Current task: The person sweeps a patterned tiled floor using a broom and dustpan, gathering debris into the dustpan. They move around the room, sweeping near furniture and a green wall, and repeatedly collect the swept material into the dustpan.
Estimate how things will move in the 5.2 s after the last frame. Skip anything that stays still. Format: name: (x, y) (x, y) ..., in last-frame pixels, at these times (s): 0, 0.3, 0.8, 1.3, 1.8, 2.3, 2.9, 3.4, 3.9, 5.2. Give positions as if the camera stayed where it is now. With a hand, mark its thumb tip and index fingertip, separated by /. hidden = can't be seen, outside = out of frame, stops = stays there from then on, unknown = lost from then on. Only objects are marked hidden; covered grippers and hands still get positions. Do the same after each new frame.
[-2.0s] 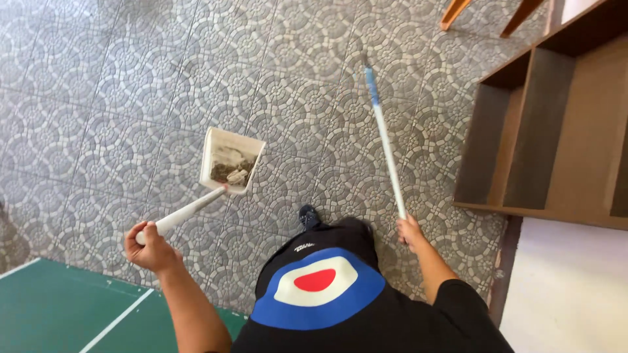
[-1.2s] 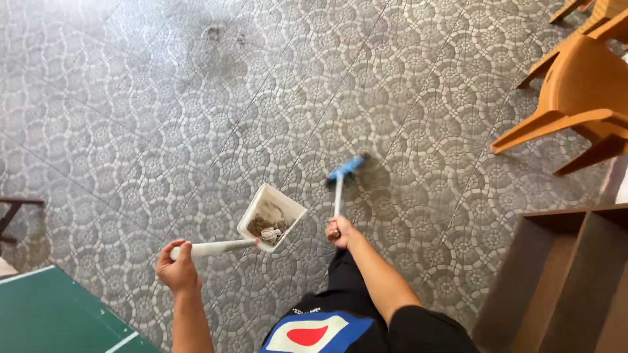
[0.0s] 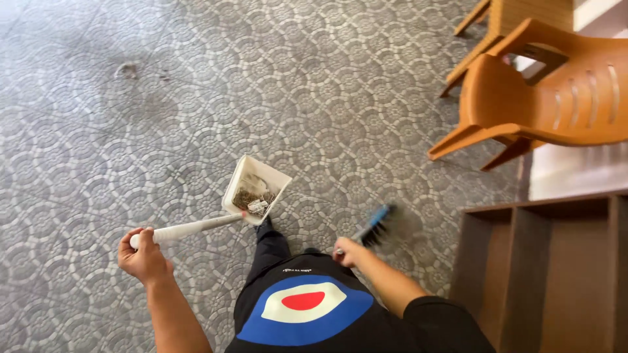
white long-handled dustpan: (255, 194) (187, 179) (149, 122) (179, 100) (139, 123) (159, 125) (296, 128) (380, 141) (394, 139) (336, 11)
blue broom with white handle: (371, 226) (232, 148) (320, 126) (345, 132) (161, 61) (168, 43) (284, 109) (355, 102) (425, 92) outside
left hand: (149, 230)/(143, 232) (76, 226)/(68, 227) (61, 166)/(53, 167) (65, 161)/(51, 164) (38, 196)/(25, 201) (118, 160)/(108, 160) (233, 153)/(226, 152) (347, 186)/(349, 182) (344, 146)/(347, 141) (316, 33)/(312, 31)
right hand: (336, 248)/(338, 248) (263, 191)/(265, 195) (349, 227)/(353, 226) (303, 157)/(304, 155) (228, 125)/(233, 127) (193, 141)/(198, 142) (254, 142)/(254, 139) (335, 167)/(336, 167) (429, 202)/(429, 202) (481, 35)/(481, 41)

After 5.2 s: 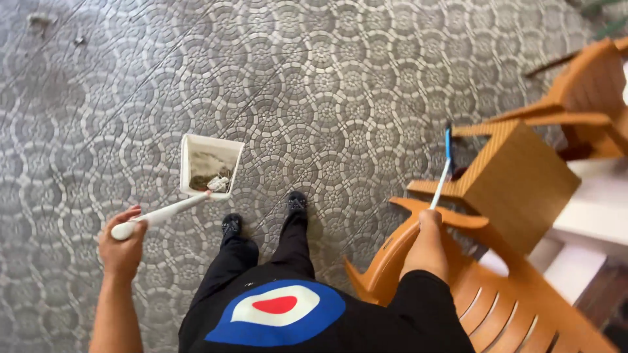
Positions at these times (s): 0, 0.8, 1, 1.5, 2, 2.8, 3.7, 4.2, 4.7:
white long-handled dustpan: (211, 171) (168, 213) (166, 228) (155, 321) outside outside outside outside outside
blue broom with white handle: (447, 165) (195, 138) (242, 136) (343, 206) (148, 253) (117, 224) (130, 351) outside outside
left hand: (144, 220)/(141, 214) (135, 297)/(127, 298) (142, 316)/(133, 318) outside outside outside outside outside outside
right hand: (422, 211)/(422, 212) (280, 185)/(275, 181) (324, 203)/(323, 191) (347, 267)/(349, 266) (211, 272)/(209, 272) (168, 182)/(181, 177) (131, 283)/(139, 274) (27, 162)/(42, 154) (2, 248)/(6, 239)

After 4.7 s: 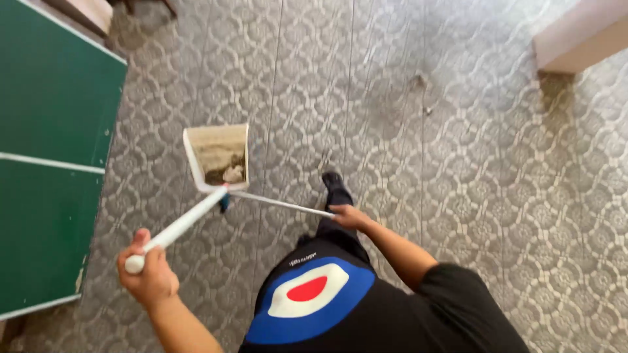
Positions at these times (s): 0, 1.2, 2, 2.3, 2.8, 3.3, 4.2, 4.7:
white long-handled dustpan: (220, 162) (259, 45) (147, 100) (108, 79) (62, 99) (57, 94) outside outside
blue broom with white handle: (265, 200) (347, 66) (236, 121) (338, 76) (180, 74) (156, 162) (320, 26) outside
left hand: (155, 249)/(140, 255) (188, 115)/(174, 116) (81, 184)/(58, 190) (35, 173)/(9, 177) (9, 194)/outside (5, 182)/outside outside outside
right hand: (329, 220)/(327, 211) (382, 128)/(379, 133) (289, 125)/(291, 131) (368, 113)/(370, 110) (244, 93)/(248, 98) (184, 132)/(187, 136) (316, 57)/(322, 65) (227, 3)/(232, 6)

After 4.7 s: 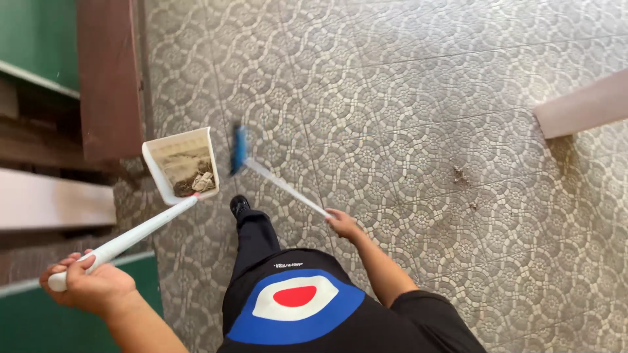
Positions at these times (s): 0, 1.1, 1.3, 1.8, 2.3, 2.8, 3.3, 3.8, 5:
white long-handled dustpan: (184, 170) (131, 54) (142, 54) (181, 12) outside outside (288, 6) (283, 58) (393, 118)
blue broom with white handle: (269, 176) (312, 109) (227, 102) (225, 107) (396, 117) (368, 95) (374, 148) (230, 267) (385, 228)
left hand: (90, 263)/(64, 270) (46, 102)/(18, 98) (49, 103)/(19, 96) (76, 46)/(54, 36) outside outside outside (216, 2)/outside (347, 23)/(348, 9)
right hand: (325, 217)/(323, 210) (314, 171)/(316, 167) (282, 149)/(283, 143) (271, 126)/(271, 129) (410, 163)/(410, 171) (308, 109)/(308, 110) (298, 202)/(304, 206) (197, 248)/(193, 248) (295, 244)/(302, 252)

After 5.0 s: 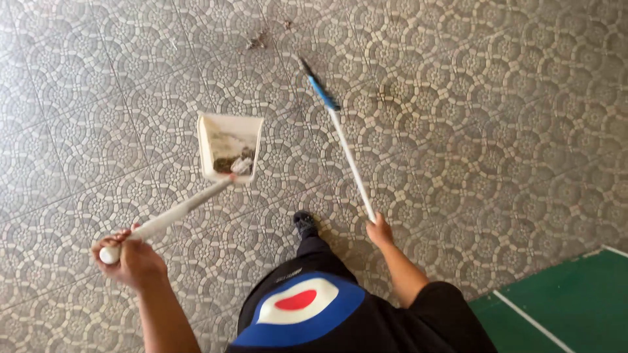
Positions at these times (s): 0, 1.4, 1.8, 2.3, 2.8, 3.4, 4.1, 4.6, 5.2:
white long-handled dustpan: (230, 152) (172, 39) (174, 40) (152, 42) (219, 39) (363, 55) (513, 74) (614, 58) outside
blue broom with white handle: (339, 127) (319, 75) (383, 129) (256, 19) (311, 84) (424, 219) (564, 172) (597, 191) outside
left hand: (126, 233)/(109, 240) (71, 73)/(47, 60) (80, 79)/(55, 69) (67, 86)/(46, 77) (153, 50)/(142, 39) (307, 11)/outside (478, 3)/outside (604, 4)/outside outside
right hand: (369, 219)/(374, 209) (337, 167)/(342, 161) (350, 157)/(348, 168) (267, 60)/(273, 59) (339, 183)/(341, 187) (343, 255)/(337, 268) (458, 197)/(443, 203) (514, 219)/(493, 232) outside

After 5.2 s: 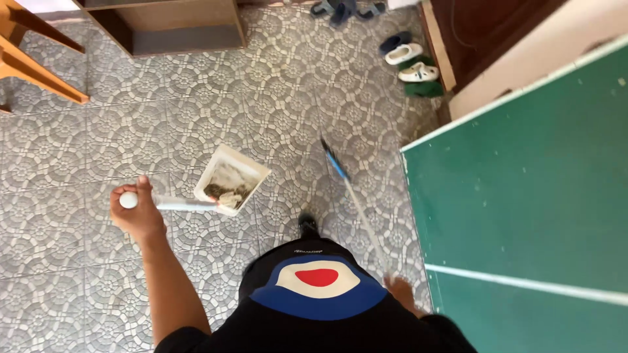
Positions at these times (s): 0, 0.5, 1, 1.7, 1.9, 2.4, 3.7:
white long-handled dustpan: (230, 183) (236, 89) (221, 27) (207, 3) (211, 33) (206, 55) (206, 246)
blue broom with white handle: (354, 198) (304, 53) (323, 40) outside (262, 23) (198, 38) (131, 181)
left hand: (146, 177)/(140, 193) (143, 90)/(143, 105) (145, 21)/(146, 30) (157, 31)/(164, 45) (179, 55)/(188, 78) (193, 92)/(201, 98) (261, 277)/(273, 274)
right hand: (389, 286)/(398, 297) (328, 112)/(329, 117) (341, 87)/(340, 92) (307, 11)/(309, 8) (288, 61)/(290, 57) (276, 14)/(272, 21) (214, 116)/(211, 118)

